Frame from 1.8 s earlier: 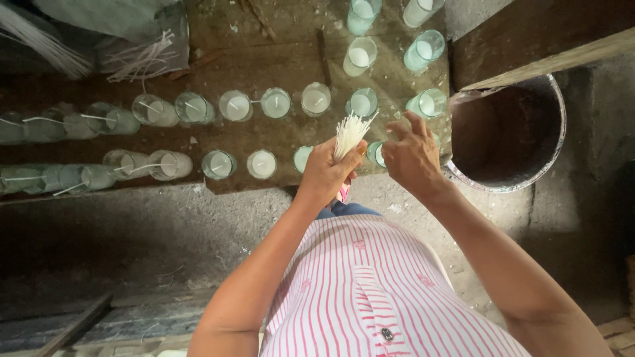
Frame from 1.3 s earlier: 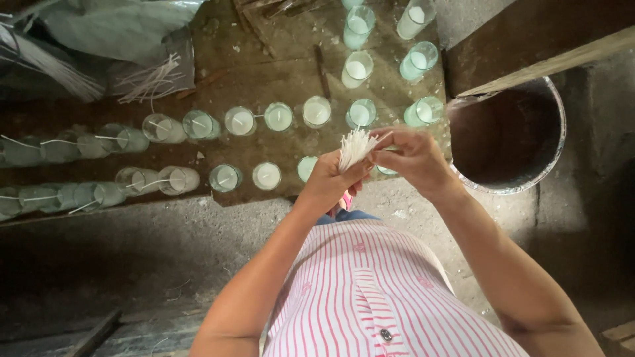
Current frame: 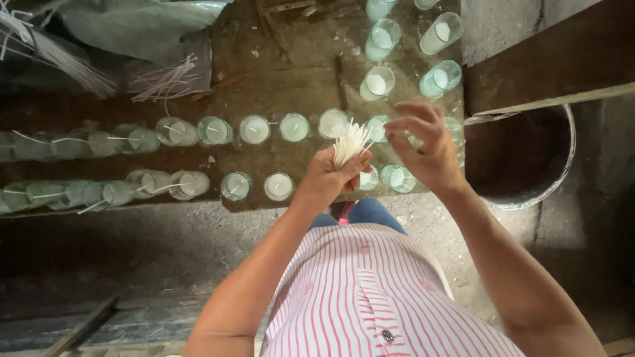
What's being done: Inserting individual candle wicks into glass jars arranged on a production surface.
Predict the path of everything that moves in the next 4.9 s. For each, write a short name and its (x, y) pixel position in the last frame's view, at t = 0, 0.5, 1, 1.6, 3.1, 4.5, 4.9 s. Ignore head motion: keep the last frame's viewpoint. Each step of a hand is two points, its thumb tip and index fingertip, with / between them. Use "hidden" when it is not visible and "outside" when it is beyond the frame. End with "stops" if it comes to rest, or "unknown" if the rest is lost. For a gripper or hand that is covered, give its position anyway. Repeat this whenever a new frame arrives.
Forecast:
bundle of white wicks: (350, 145) (416, 158) (404, 170) (420, 174) (416, 127) (401, 136) (409, 131)
left hand: (370, 154)/(366, 167) (434, 171)/(429, 179) (426, 176)/(421, 177) (437, 185)/(436, 190) (435, 137)/(433, 148) (416, 148)/(418, 154) (424, 142)/(421, 154)
right hand: (389, 136)/(385, 128) (445, 169)/(446, 160) (450, 169)/(452, 171) (455, 170)/(453, 157) (483, 125)/(473, 115) (433, 134)/(434, 132) (435, 126)/(433, 123)

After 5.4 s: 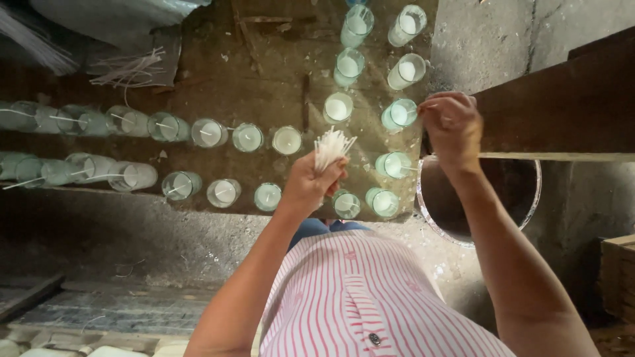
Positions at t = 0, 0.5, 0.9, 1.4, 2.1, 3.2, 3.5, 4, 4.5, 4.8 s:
bundle of white wicks: (330, 151) (323, 151) (324, 148) (313, 145) (286, 142) (297, 123) (302, 119) (325, 108) (342, 99) (355, 96)
single white wick: hidden hidden hidden (353, 133) (340, 107) (339, 102) stops
left hand: (343, 163)/(342, 170) (337, 163)/(337, 169) (340, 158)/(341, 170) (329, 154)/(330, 168) (308, 151)/(311, 162) (313, 133)/(315, 140) (318, 128)/(322, 132) (342, 123)/(342, 131) (360, 114)/(359, 129) (370, 110)/(364, 125)
right hand: (424, 111)/(419, 107) (407, 112)/(407, 109) (401, 116)/(400, 112) (371, 132)/(369, 131) (343, 105)/(343, 103) (357, 54)/(356, 56) (357, 61)/(356, 61) (346, 120)/(342, 111) (372, 99)/(374, 103) (380, 106)/(380, 103)

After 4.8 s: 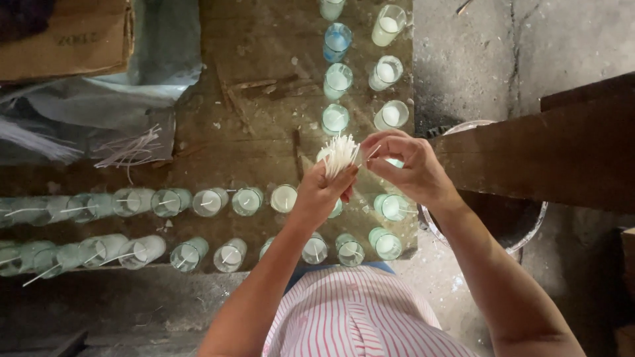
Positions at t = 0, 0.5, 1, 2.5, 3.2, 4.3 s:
bundle of white wicks: (339, 157) (327, 157) (323, 159) (331, 151) (290, 154) (265, 168)
single white wick: (369, 157) (406, 109) (394, 106) (394, 106) hidden hidden
single white wick: hidden hidden hidden (351, 143) (342, 69) hidden
left hand: (355, 170)/(353, 183) (344, 168)/(342, 181) (340, 169)/(338, 183) (345, 163)/(344, 174) (309, 160)/(315, 170) (282, 173)/(290, 180)
right hand: (365, 164)/(365, 161) (411, 111)/(412, 112) (424, 93)/(427, 85) (347, 159)/(350, 150) (347, 68)/(350, 69) (348, 75)/(349, 75)

